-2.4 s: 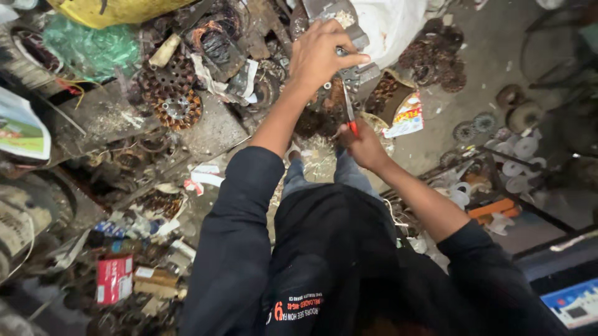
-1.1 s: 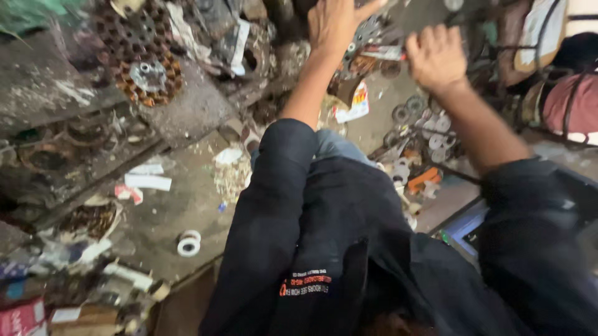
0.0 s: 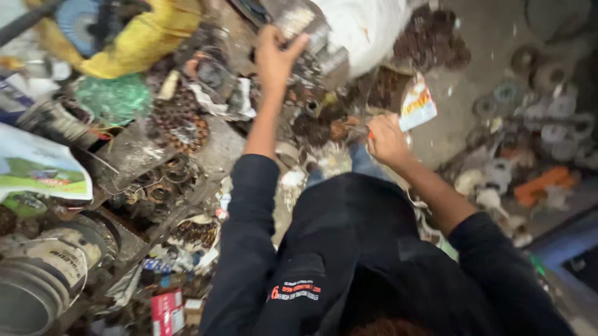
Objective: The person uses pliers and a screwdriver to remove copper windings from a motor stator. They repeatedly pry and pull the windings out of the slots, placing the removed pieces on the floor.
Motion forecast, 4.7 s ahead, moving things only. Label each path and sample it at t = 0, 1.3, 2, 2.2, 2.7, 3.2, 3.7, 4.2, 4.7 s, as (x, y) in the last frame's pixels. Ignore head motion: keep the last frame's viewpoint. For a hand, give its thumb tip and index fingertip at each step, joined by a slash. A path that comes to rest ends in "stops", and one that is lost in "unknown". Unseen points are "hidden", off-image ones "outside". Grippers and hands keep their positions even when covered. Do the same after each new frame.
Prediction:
red-handled pliers: (366, 133) (335, 112) (333, 100) (331, 96) (333, 100) (335, 97) (322, 107) (331, 104) (337, 100)
left hand: (304, 36)/(277, 42) (290, 22)/(271, 30) (299, 21)/(284, 34) (296, 21)/(286, 36) (300, 20)/(284, 33) (305, 25)/(286, 32) (303, 25)/(269, 21) (310, 21)/(279, 18) (308, 25)/(270, 14)
right hand: (370, 132)/(369, 124) (338, 123)/(341, 118) (339, 116)/(346, 111) (340, 114)/(347, 111) (336, 114)/(342, 106) (338, 116)/(344, 111) (322, 124)/(333, 110) (335, 119)/(344, 117) (336, 117)/(347, 111)

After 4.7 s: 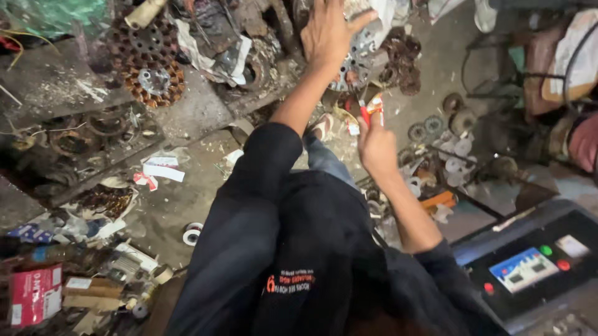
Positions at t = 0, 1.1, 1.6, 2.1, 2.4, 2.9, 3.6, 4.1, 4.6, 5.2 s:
red-handled pliers: (363, 110) (358, 114) (358, 122) (355, 121) (360, 114) (371, 105) (374, 94) (387, 106) (382, 97) (372, 89)
gray slotted motor stator: (350, 63) (346, 71) (350, 72) (353, 72) (351, 69) (347, 64) (340, 58) (350, 68) (354, 61) (338, 42)
left hand: (371, 26)/outside (366, 22)/(333, 8) (367, 30)/(334, 17) (370, 28)/(341, 17) (368, 24)/(339, 15) (373, 15)/(345, 2) (394, 36)/(389, 28) (398, 34)/(389, 38) (400, 17)/(391, 21) outside
right hand: (359, 127)/(367, 124) (353, 126)/(360, 119) (346, 148)/(348, 117) (343, 132)/(356, 125) (355, 130)/(365, 121) (363, 130)/(378, 118) (380, 119)/(381, 101) (388, 124)/(402, 107) (386, 117)/(400, 103) (380, 98)/(386, 92)

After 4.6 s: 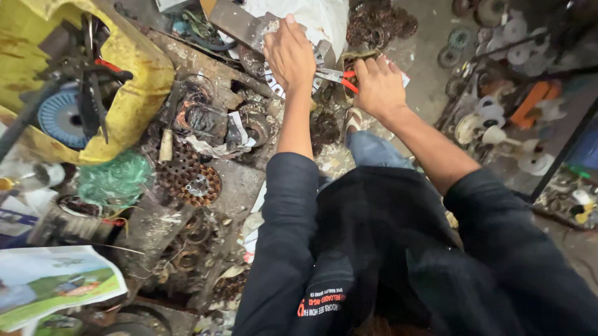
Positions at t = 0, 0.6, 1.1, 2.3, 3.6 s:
red-handled pliers: (342, 77) (323, 82) (315, 96) (326, 78) (306, 91)
gray slotted motor stator: (292, 75) (277, 68) (270, 82) (286, 67) (269, 73)
left hand: (292, 17)/(295, 22) (264, 24)/(265, 25) (250, 28)/(251, 34) (286, 45)/(279, 40) (263, 42)/(256, 45)
right hand: (361, 90)/(360, 70) (336, 82)/(337, 74) (328, 111)/(308, 99) (350, 90)/(331, 74) (323, 102)/(314, 83)

